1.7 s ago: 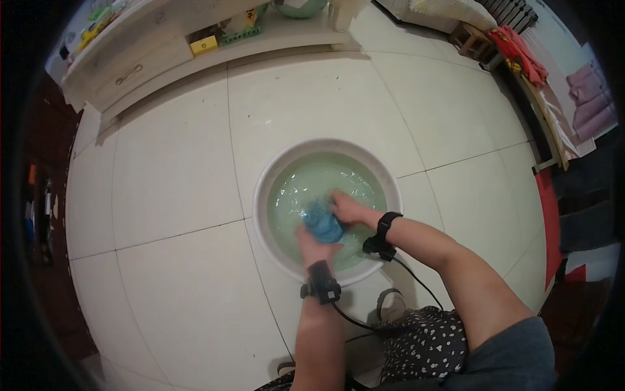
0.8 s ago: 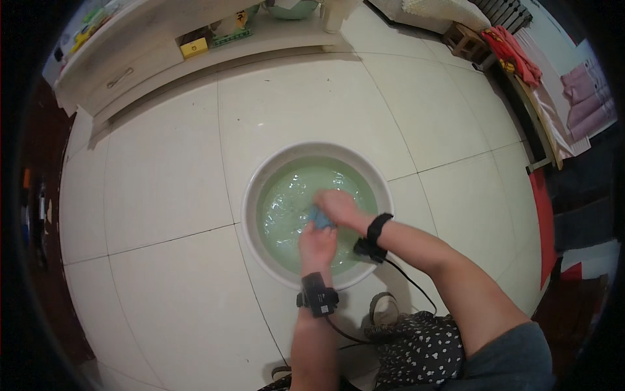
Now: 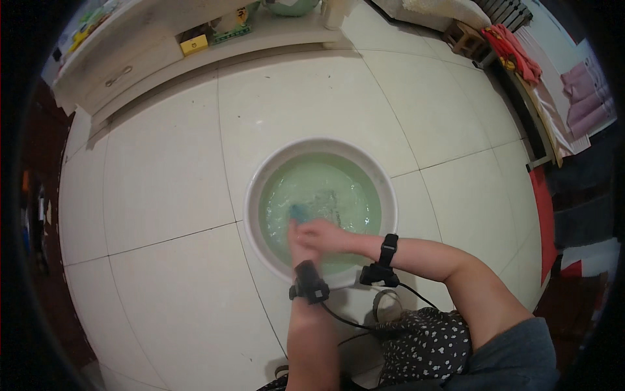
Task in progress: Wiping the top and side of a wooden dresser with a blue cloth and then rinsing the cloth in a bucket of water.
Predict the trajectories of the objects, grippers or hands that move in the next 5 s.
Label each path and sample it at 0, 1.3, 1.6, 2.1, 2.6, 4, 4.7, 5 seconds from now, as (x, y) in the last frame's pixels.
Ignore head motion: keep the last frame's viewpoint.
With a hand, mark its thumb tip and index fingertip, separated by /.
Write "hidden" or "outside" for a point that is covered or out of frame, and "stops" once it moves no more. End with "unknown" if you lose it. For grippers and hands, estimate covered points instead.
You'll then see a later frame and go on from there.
blue cloth: (300, 214) (309, 216) (301, 207) (313, 208) (324, 209) (319, 212) (302, 214) (315, 222)
left hand: (292, 218)/(305, 213) (294, 213)/(305, 209) (297, 217)/(306, 212) (313, 213)/(322, 205) (305, 214)/(314, 205) (300, 214)/(311, 203) (296, 219)/(304, 211) (309, 212)/(318, 203)
right hand: (300, 232)/(298, 232) (316, 212)/(314, 209) (298, 229)/(305, 232) (311, 211)/(318, 217) (324, 189)/(325, 191) (321, 188)/(322, 191) (296, 229)/(296, 229) (312, 206)/(317, 210)

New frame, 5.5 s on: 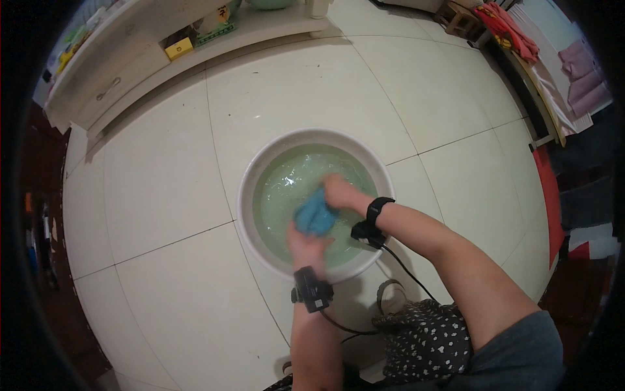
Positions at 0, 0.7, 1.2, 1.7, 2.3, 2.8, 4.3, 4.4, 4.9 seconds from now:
blue cloth: (314, 214) (302, 216) (316, 206) (304, 213) (312, 218) (316, 205) (321, 199) (307, 203) (292, 218)
left hand: (292, 217)/(306, 207) (302, 210)/(308, 205) (301, 207)/(308, 197) (288, 219)/(276, 216) (300, 209)/(308, 200) (292, 207)/(305, 195) (289, 211)/(304, 199) (281, 218)/(296, 212) (284, 213)/(297, 209)
right hand: (323, 191)/(321, 188) (301, 209)/(304, 208) (316, 179)/(319, 178) (331, 196)/(325, 187) (300, 209)/(306, 207) (318, 182)/(321, 180) (322, 174)/(324, 172) (320, 195)/(316, 185) (296, 237)/(294, 232)

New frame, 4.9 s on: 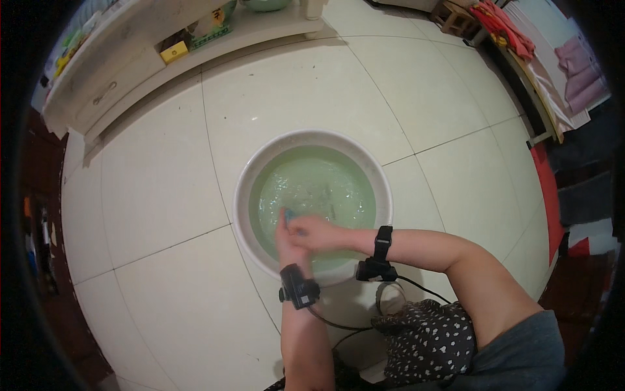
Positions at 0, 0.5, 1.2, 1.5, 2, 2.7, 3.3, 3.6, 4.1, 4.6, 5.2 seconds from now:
blue cloth: (290, 217) (305, 208) (309, 211) (303, 199) (303, 213) (302, 227) (302, 220) (284, 214) (312, 206) (303, 231) (305, 224)
left hand: (283, 211)/(296, 207) (295, 213)/(306, 202) (296, 223)/(284, 210) (283, 214)/(267, 202) (288, 218)/(267, 214) (297, 218)/(303, 209) (283, 222)/(279, 218) (281, 217)/(288, 212) (296, 214)/(304, 204) (281, 219)/(301, 215) (285, 219)/(298, 209)
right hand: (295, 236)/(293, 231) (304, 219)/(307, 220) (326, 185)/(317, 179) (332, 179)/(325, 175) (322, 197)/(315, 191) (299, 212)/(303, 211) (319, 202)/(313, 194) (288, 237)/(283, 228) (320, 176)/(318, 169) (300, 224)/(296, 222) (296, 216)/(299, 216)

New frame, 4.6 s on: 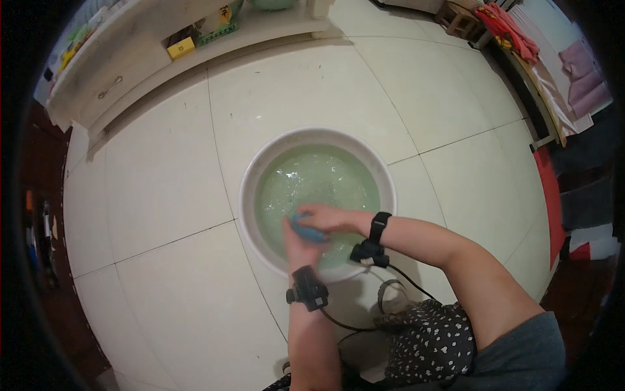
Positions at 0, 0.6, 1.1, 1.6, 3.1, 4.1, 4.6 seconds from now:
blue cloth: (307, 229) (308, 222) (310, 217) (298, 209) (326, 212) (298, 209) (329, 197)
left hand: (285, 217)/(305, 212) (289, 216)/(302, 206) (285, 218)/(300, 210) (292, 216)/(299, 211) (310, 209)/(318, 199) (286, 208)/(300, 203) (315, 198)/(320, 190)
right hand: (303, 221)/(300, 220) (300, 214)/(303, 213) (324, 198)/(321, 188) (295, 223)/(294, 219) (313, 197)/(316, 199) (306, 212)/(303, 204) (328, 180)/(331, 183)

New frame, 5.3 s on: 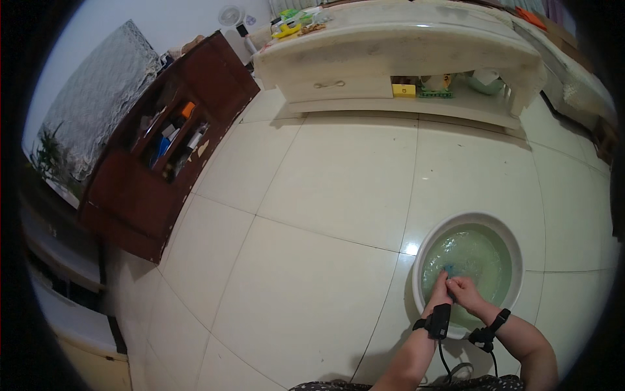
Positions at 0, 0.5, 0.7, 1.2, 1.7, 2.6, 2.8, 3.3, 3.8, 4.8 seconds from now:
blue cloth: (449, 272) (469, 273) (456, 280) (456, 268) (464, 279) (459, 283) (457, 275) (438, 271) (460, 278) (451, 271)
left hand: (447, 269)/(457, 271) (457, 277)/(461, 272) (448, 276)/(449, 274) (446, 270)/(452, 264) (455, 277)/(459, 272) (452, 275)/(459, 272) (441, 271)/(450, 268) (437, 275)/(444, 273) (452, 272)/(459, 269) (441, 274)/(430, 261)
right hand: (453, 280)/(451, 285) (475, 258)/(477, 260) (471, 275)/(475, 265) (445, 283)/(444, 280) (475, 274)/(477, 272) (467, 263)/(468, 264) (476, 263)/(477, 260) (446, 284)/(442, 275) (468, 264)/(469, 263) (474, 278)/(472, 279)

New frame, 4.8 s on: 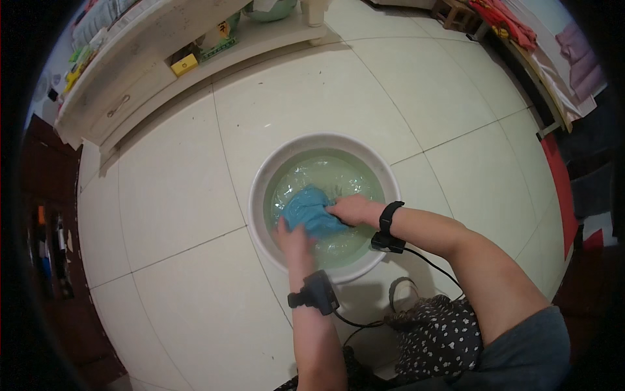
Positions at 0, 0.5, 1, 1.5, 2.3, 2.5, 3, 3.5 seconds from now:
blue cloth: (310, 212) (321, 197) (332, 217) (343, 239) (339, 233) (338, 231) (336, 227) hidden
left hand: (300, 222)/(282, 215) (321, 213)/(307, 187) (316, 217)/(312, 184) (323, 272)/(334, 233) (323, 248)/(326, 219) (335, 250)/(333, 221) (322, 252)/(324, 217) (321, 241)/(323, 231)
right hand: (340, 202)/(339, 204) (326, 201)/(317, 194) (342, 195)/(327, 205) (340, 251)/(333, 241) (329, 251)/(325, 244) (337, 249)/(332, 241) (334, 238)/(336, 233) (327, 255)/(332, 251)

